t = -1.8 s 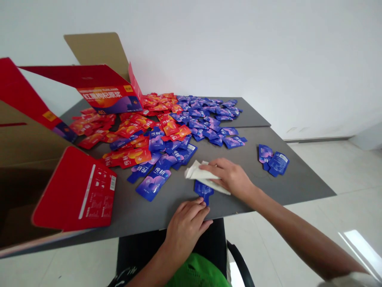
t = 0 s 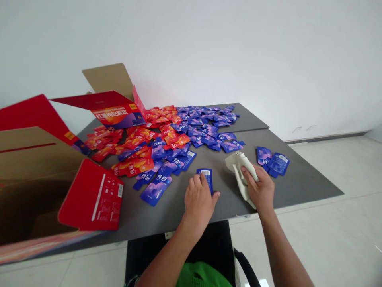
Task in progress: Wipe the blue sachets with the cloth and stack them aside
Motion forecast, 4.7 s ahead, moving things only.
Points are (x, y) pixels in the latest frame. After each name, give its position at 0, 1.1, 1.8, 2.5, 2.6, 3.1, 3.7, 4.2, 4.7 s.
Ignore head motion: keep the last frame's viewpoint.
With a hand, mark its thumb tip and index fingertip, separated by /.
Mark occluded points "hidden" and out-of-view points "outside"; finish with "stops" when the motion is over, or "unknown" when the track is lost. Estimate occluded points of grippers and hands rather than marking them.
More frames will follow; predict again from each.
white cloth: (241, 171) (230, 179) (219, 182) (197, 195) (201, 183) (198, 192) (201, 181) (202, 185) (200, 191)
blue sachet: (206, 181) (205, 186) (204, 187) (206, 177) (203, 195) (206, 176) (204, 194) (203, 195) (207, 177)
left hand: (217, 189)/(205, 173) (205, 226)/(211, 212) (205, 222)/(209, 212) (208, 223)/(209, 211) stops
right hand: (243, 169)/(243, 163) (235, 204)/(224, 176) (217, 180)/(211, 171) (202, 193)/(198, 186) (203, 189)/(199, 182) (201, 194)/(196, 187) (202, 186)/(198, 179) (203, 190)/(199, 182) (204, 194)/(198, 186)

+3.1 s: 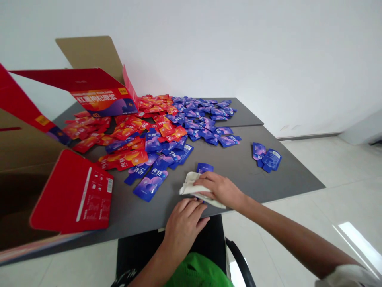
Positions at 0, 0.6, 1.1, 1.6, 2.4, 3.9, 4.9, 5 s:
white cloth: (196, 187) (199, 175) (200, 179) (199, 186) (208, 156) (198, 179) (194, 190) (196, 184)
blue sachet: (204, 171) (202, 188) (200, 189) (205, 171) (203, 180) (200, 188) (204, 172) (204, 169)
right hand: (199, 189)/(194, 182) (201, 180)/(196, 173) (202, 184)/(197, 177) (202, 189)/(196, 181) (207, 160)/(204, 152) (201, 183)/(195, 175) (201, 189)/(193, 180) (200, 190)/(193, 182)

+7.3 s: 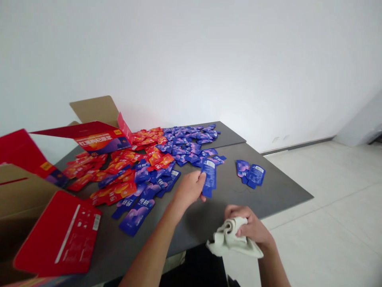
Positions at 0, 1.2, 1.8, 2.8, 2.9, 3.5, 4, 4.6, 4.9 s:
white cloth: (233, 239) (239, 242) (237, 242) (241, 249) (241, 249) (242, 248) (221, 204) (199, 185) (181, 218)
blue sachet: (209, 176) (244, 173) stops
blue sachet: (171, 179) (171, 179) (175, 175) (172, 171) (173, 171) (195, 210) (193, 211) (194, 209) (196, 199)
left hand: (205, 174)/(205, 186) (216, 175)/(214, 176) (180, 177)/(172, 173) (180, 175)/(176, 172) (180, 175)/(177, 174) (189, 193)/(191, 194) (197, 249)/(199, 234) (197, 244)/(198, 236) (196, 244)/(197, 236)
right hand: (237, 235)/(229, 231) (251, 255)/(232, 246) (251, 253)/(232, 244) (250, 254)/(234, 245) (253, 255)/(234, 245) (248, 250)/(233, 240) (221, 195)/(218, 197) (199, 188)/(196, 181) (187, 219)/(182, 210)

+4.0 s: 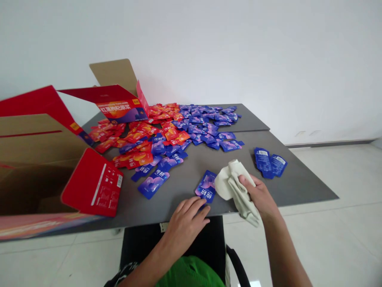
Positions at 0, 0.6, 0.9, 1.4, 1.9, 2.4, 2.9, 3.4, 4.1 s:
white cloth: (236, 187) (215, 166) (195, 192) (194, 196) (196, 192) (200, 186) (213, 167) (210, 169) (238, 170)
blue sachet: (207, 187) (207, 185) (210, 177) (209, 178) (209, 177) (201, 191) (206, 185) (205, 186) (210, 183)
left hand: (208, 220)/(211, 208) (207, 215)/(209, 209) (207, 215)/(208, 210) (207, 215)/(208, 211) (207, 214)/(207, 211) (207, 214)/(207, 211) (207, 214)/(207, 212) (207, 214)/(206, 212) (214, 200)/(204, 185)
right hand: (239, 178)/(233, 180) (214, 168)/(211, 161) (201, 193)/(196, 185) (202, 194)/(196, 185) (204, 192)/(199, 182) (206, 187)/(201, 177) (213, 168)/(210, 160) (211, 172)/(208, 165) (241, 165)/(241, 162)

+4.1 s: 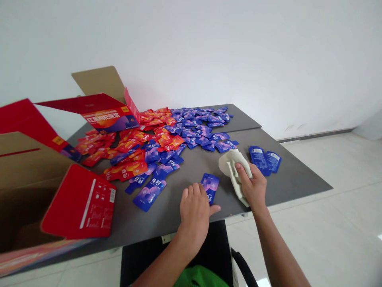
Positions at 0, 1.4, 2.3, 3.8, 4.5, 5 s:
white cloth: (235, 171) (205, 170) (201, 173) (193, 200) (224, 167) (237, 170)
blue sachet: (209, 187) (199, 191) (199, 192) (200, 181) (200, 186) (201, 184)
left hand: (214, 204)/(203, 190) (202, 222)/(205, 216) (202, 223)/(205, 217) (202, 222)/(205, 216) (208, 208)/(205, 196) (202, 194)/(199, 189)
right hand: (238, 166)/(238, 163) (204, 171)/(199, 163) (201, 177)/(197, 170) (201, 201)/(193, 192) (224, 162)/(223, 156) (241, 165)/(240, 162)

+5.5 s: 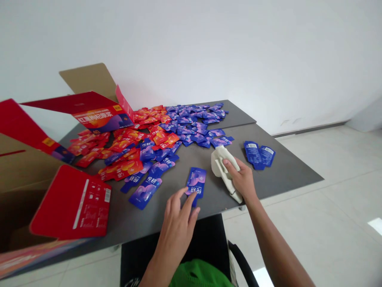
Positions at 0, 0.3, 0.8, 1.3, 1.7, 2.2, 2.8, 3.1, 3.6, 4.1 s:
white cloth: (225, 169) (210, 172) (216, 176) (214, 175) (209, 174) (197, 165) (202, 161) (196, 188) (193, 196) (195, 185)
blue sachet: (196, 183) (195, 184) (195, 184) (195, 184) (195, 184) (195, 184) (195, 183) (195, 198) (197, 175) (194, 195)
left hand: (194, 208)/(196, 193) (197, 222)/(202, 211) (193, 219)/(201, 210) (193, 219)/(202, 210) stops
right hand: (226, 161)/(224, 157) (215, 173)/(207, 163) (218, 191)/(210, 168) (212, 180)/(212, 175) (206, 176)/(201, 168) (199, 167)/(192, 162) (200, 163)/(196, 157) (196, 190)/(191, 182) (194, 196)/(187, 189) (197, 185)/(190, 177)

